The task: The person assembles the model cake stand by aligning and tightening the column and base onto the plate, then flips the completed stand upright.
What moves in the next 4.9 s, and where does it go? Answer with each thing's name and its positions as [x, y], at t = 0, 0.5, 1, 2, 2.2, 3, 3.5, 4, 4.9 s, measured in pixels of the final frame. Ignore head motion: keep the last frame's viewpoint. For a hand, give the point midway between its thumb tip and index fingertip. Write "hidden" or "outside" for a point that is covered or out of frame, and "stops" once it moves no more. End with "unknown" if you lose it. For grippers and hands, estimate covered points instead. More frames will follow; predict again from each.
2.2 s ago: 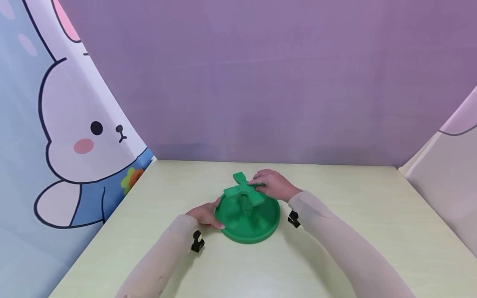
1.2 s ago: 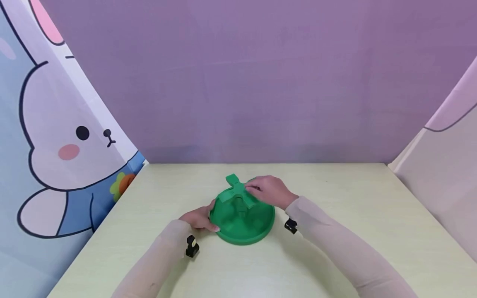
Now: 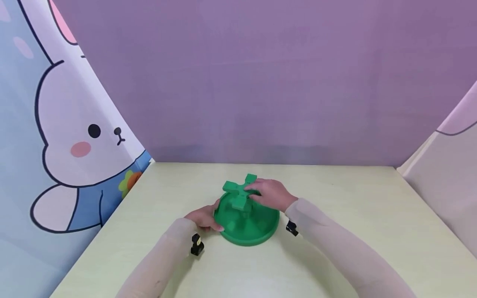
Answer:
right hand: [246, 195] [242, 198] [244, 195] [248, 198] [248, 198] [249, 187] [247, 194] [247, 197] [253, 181]

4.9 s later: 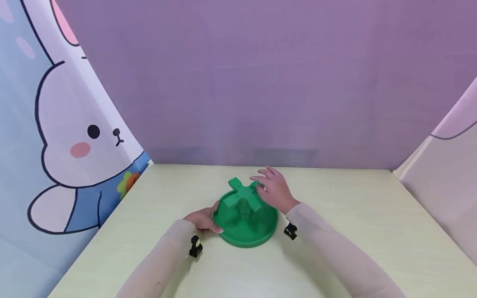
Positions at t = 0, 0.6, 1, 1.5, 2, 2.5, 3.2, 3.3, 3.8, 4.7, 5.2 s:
right hand: [252, 183] [252, 189] [254, 194] [256, 198] [256, 195] [256, 195] [263, 198] [272, 198] [280, 209] [270, 215] [271, 217]

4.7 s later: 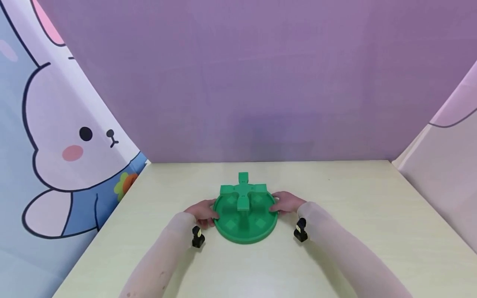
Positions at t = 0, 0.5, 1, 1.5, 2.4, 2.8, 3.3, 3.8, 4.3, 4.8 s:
green cross-shaped stand base: [243, 189] [244, 190] [245, 187] [250, 177] [249, 165] [247, 169] [246, 171] [248, 173] [251, 162] [253, 155]
round green plate with column: [245, 217] [245, 218] [247, 217] [251, 211] [250, 200] [251, 206] [250, 212] [247, 215] [250, 201] [248, 197]
left hand: [216, 209] [217, 209] [216, 211] [220, 204] [217, 190] [218, 199] [217, 205] [217, 206] [209, 197] [200, 188]
right hand: [269, 204] [271, 205] [272, 204] [278, 200] [283, 194] [286, 206] [285, 208] [283, 219] [283, 206] [284, 204]

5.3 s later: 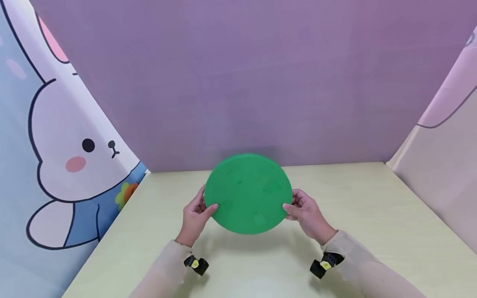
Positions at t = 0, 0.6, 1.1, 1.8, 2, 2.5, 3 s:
right hand: [282, 202] [276, 185] [280, 182] [283, 184] [284, 186] [282, 189] [283, 193]

